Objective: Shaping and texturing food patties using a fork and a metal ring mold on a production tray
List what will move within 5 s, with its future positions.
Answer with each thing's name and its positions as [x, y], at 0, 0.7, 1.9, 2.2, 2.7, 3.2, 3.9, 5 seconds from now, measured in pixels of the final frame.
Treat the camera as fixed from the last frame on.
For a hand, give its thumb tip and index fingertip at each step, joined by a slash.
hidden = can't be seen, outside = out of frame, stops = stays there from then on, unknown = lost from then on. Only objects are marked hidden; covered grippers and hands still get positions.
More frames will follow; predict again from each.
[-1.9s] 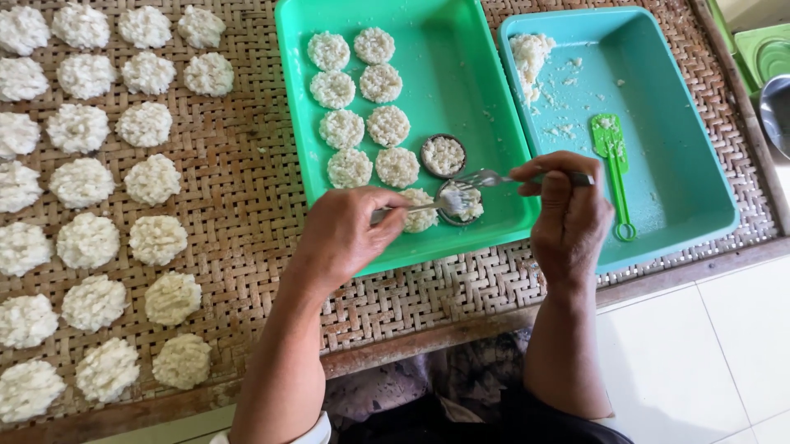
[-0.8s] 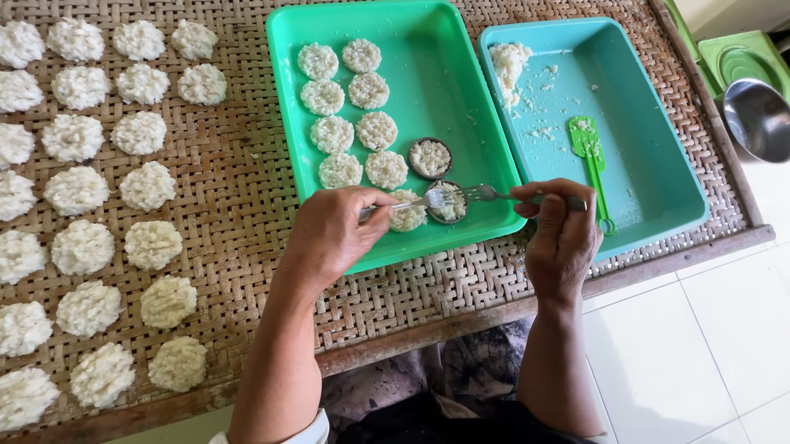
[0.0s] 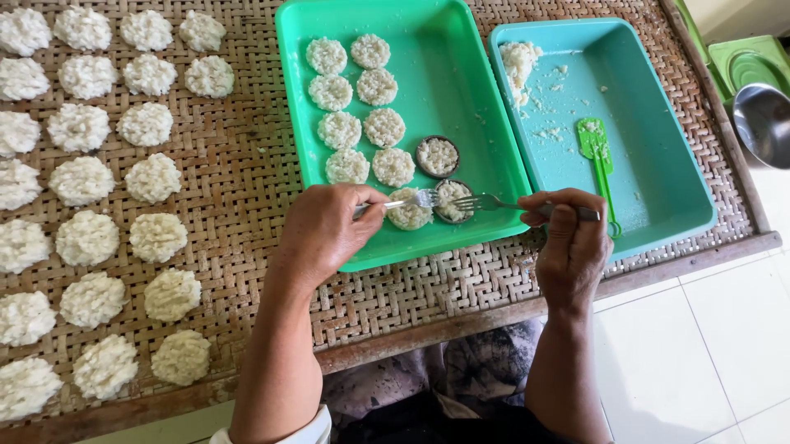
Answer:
small metal fork: [394, 205] [399, 209] [402, 195] [408, 190] [410, 190] [406, 191] [414, 194] [404, 202]
large metal fork: [523, 207] [519, 210] [578, 171] [598, 103] [588, 102] [607, 104] [526, 179] [547, 193]
left hand: [381, 208]/[381, 213] [385, 213]/[387, 219] [384, 209]/[387, 197] [391, 198]/[393, 197] [392, 198]/[396, 195] [389, 199]/[395, 195] [398, 200]/[404, 195] [386, 209]/[393, 207]
right hand: [571, 202]/[553, 199] [569, 204]/[550, 202] [626, 155]/[627, 152] [647, 89]/[650, 82] [637, 93]/[627, 94] [658, 111]/[648, 108] [560, 160]/[548, 160] [605, 187]/[592, 181]

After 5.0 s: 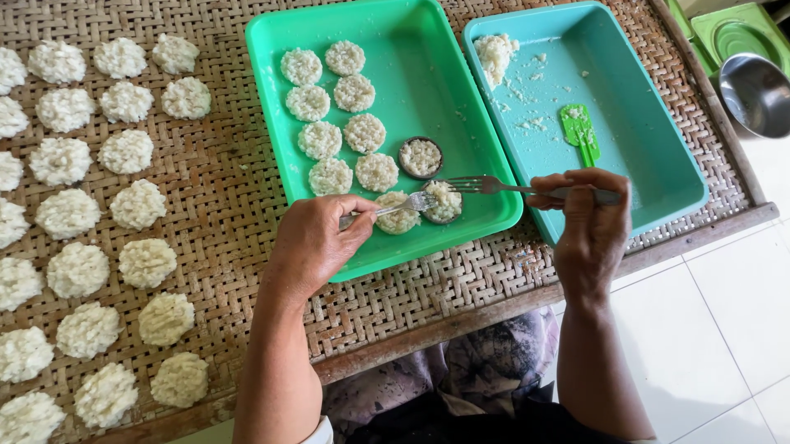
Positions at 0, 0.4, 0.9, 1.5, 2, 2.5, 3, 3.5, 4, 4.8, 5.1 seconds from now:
small metal fork: [389, 211] [389, 211] [387, 208] [385, 211] [376, 201] [380, 206] [391, 203] [395, 195] [393, 194] [380, 176] [378, 172]
large metal fork: [528, 190] [515, 189] [518, 208] [515, 205] [497, 213] [498, 194] [557, 176] [561, 88] [561, 91] [468, 157] [494, 148]
left hand: [371, 220]/[378, 216] [374, 220]/[379, 217] [370, 217]/[377, 212] [367, 220]/[374, 215] [356, 213]/[364, 207] [366, 216]/[373, 212] [376, 216]/[378, 205] [377, 210]/[380, 198] [374, 207]/[382, 201] [369, 190]/[370, 179] [367, 187]/[366, 177]
right hand: [584, 180]/[572, 174] [564, 178]/[552, 175] [559, 197]/[546, 196] [563, 199]/[549, 196] [535, 205]/[522, 208] [536, 189]/[524, 188] [601, 170]/[603, 164] [595, 80]/[594, 76] [615, 85]/[607, 87] [481, 155]/[475, 162] [532, 140]/[519, 144]

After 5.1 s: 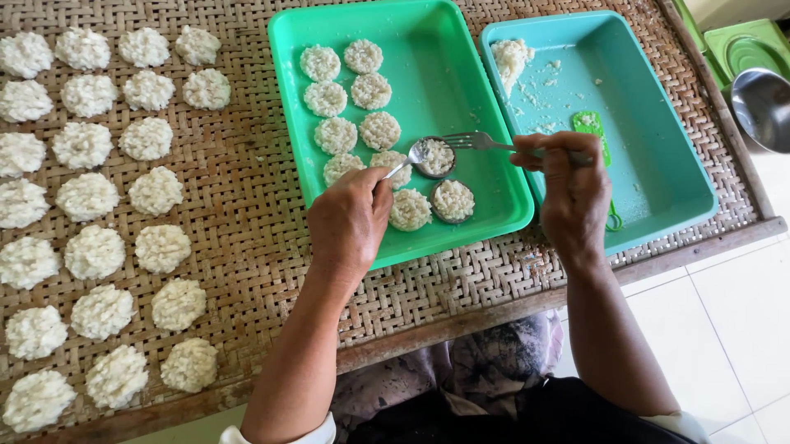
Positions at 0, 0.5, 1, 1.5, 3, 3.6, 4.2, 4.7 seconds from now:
small metal fork: [397, 169] [394, 174] [384, 173] [380, 169] [436, 158] [378, 121] [363, 120] [362, 120]
large metal fork: [515, 148] [496, 142] [501, 157] [485, 152] [404, 203] [362, 175] [352, 175] [351, 174]
left hand: [386, 183]/[385, 173] [382, 185]/[383, 177] [370, 182]/[374, 177] [364, 180]/[366, 173] [384, 171]/[407, 179] [351, 154]/[365, 152] [339, 156]/[353, 150] [337, 154]/[351, 149]
right hand: [553, 142]/[540, 145] [537, 132]/[524, 135] [539, 142]/[525, 147] [517, 138]/[506, 144] [419, 239]/[403, 242] [445, 225]/[455, 181] [440, 223]/[450, 181] [439, 223]/[450, 175]

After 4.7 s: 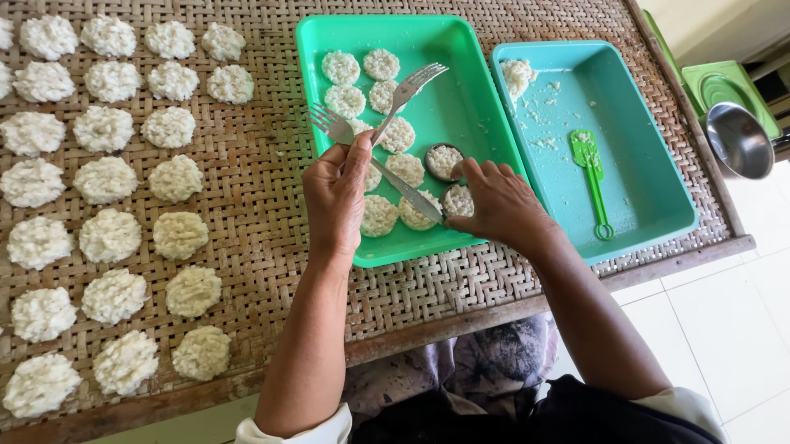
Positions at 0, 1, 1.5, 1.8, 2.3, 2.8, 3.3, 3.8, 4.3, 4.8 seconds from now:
metal ring mold: [459, 203] [459, 203] [474, 202] [454, 120] [434, 122] stops
metal ring mold: [444, 162] [444, 162] [444, 162] [444, 162] [444, 162] [444, 162] [446, 161] [444, 159] [444, 81] [424, 85]
right hand: [448, 221]/[459, 177] [449, 221]/[455, 176] [477, 187]/[475, 181] [472, 109]/[471, 101] [451, 107]/[449, 108] [444, 152]/[452, 124] [430, 179]/[444, 136] [430, 178]/[440, 133] [431, 102]/[448, 50] [439, 102]/[424, 65]

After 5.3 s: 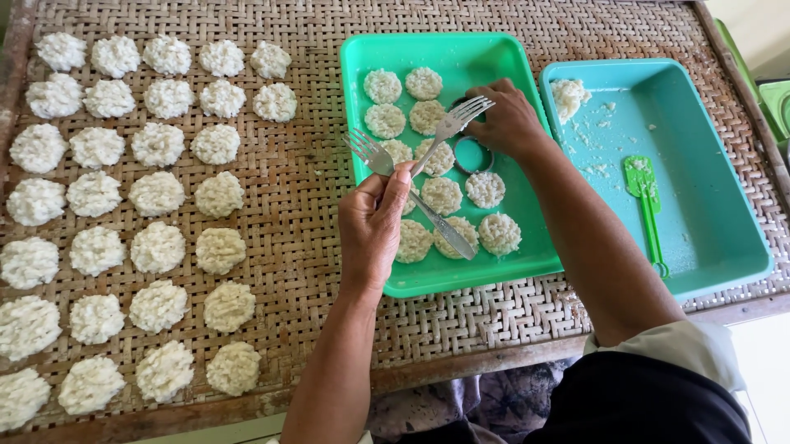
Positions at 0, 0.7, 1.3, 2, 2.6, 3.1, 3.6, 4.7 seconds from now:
small metal fork: [433, 146] [469, 156] [468, 152] [464, 154] [469, 151] [469, 152] [467, 154] [454, 151]
large metal fork: [411, 195] [425, 197] [442, 202] [439, 198] [440, 197] [440, 199] [439, 199] [427, 198]
green plastic spatula: [647, 210] [647, 210] [647, 210] [643, 204] [625, 211] [624, 215] [664, 153] [615, 151]
left hand: [406, 174]/[419, 178] [433, 194]/[445, 178] [434, 192]/[444, 176] [432, 187]/[443, 174] [433, 188]/[443, 173] [432, 188]/[443, 174] [432, 189]/[443, 175] [418, 187]/[428, 188]
right hand: [466, 127]/[467, 94] [490, 223]/[468, 213] [639, 234]/[650, 204] [639, 230]/[654, 215] [627, 239]/[638, 233] [627, 243]/[638, 235] [654, 178]/[659, 157] [623, 157]/[609, 149]

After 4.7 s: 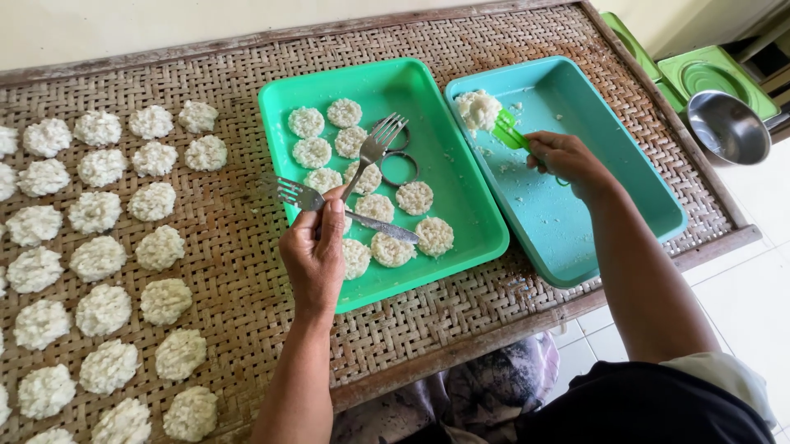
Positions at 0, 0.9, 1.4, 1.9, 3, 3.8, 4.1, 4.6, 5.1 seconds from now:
small metal fork: [362, 168] [365, 178] [360, 170] [378, 158] [437, 134] [440, 133] [443, 135] [400, 125] [359, 132]
large metal fork: [346, 213] [353, 194] [351, 197] [361, 181] [422, 150] [428, 148] [430, 149] [388, 147] [346, 156]
green plastic spatula: [523, 142] [427, 160] [441, 161] [517, 114] [517, 140] [543, 183] [510, 157] [507, 137] [429, 139]
left hand: [333, 205]/[346, 204] [357, 190]/[352, 199] [343, 180]/[345, 196] [359, 172]/[356, 183] [425, 139]/[419, 147] [431, 138]/[424, 143] [434, 140]/[426, 147] [387, 138]/[385, 145] [343, 143]/[344, 155]
right hand: [535, 146]/[524, 141] [471, 171]/[445, 158] [480, 171]/[457, 159] [547, 134]/[532, 118] [535, 146]/[521, 139] [565, 191]/[556, 187] [521, 163]/[516, 165] [514, 153]/[507, 138] [447, 152]/[435, 135]

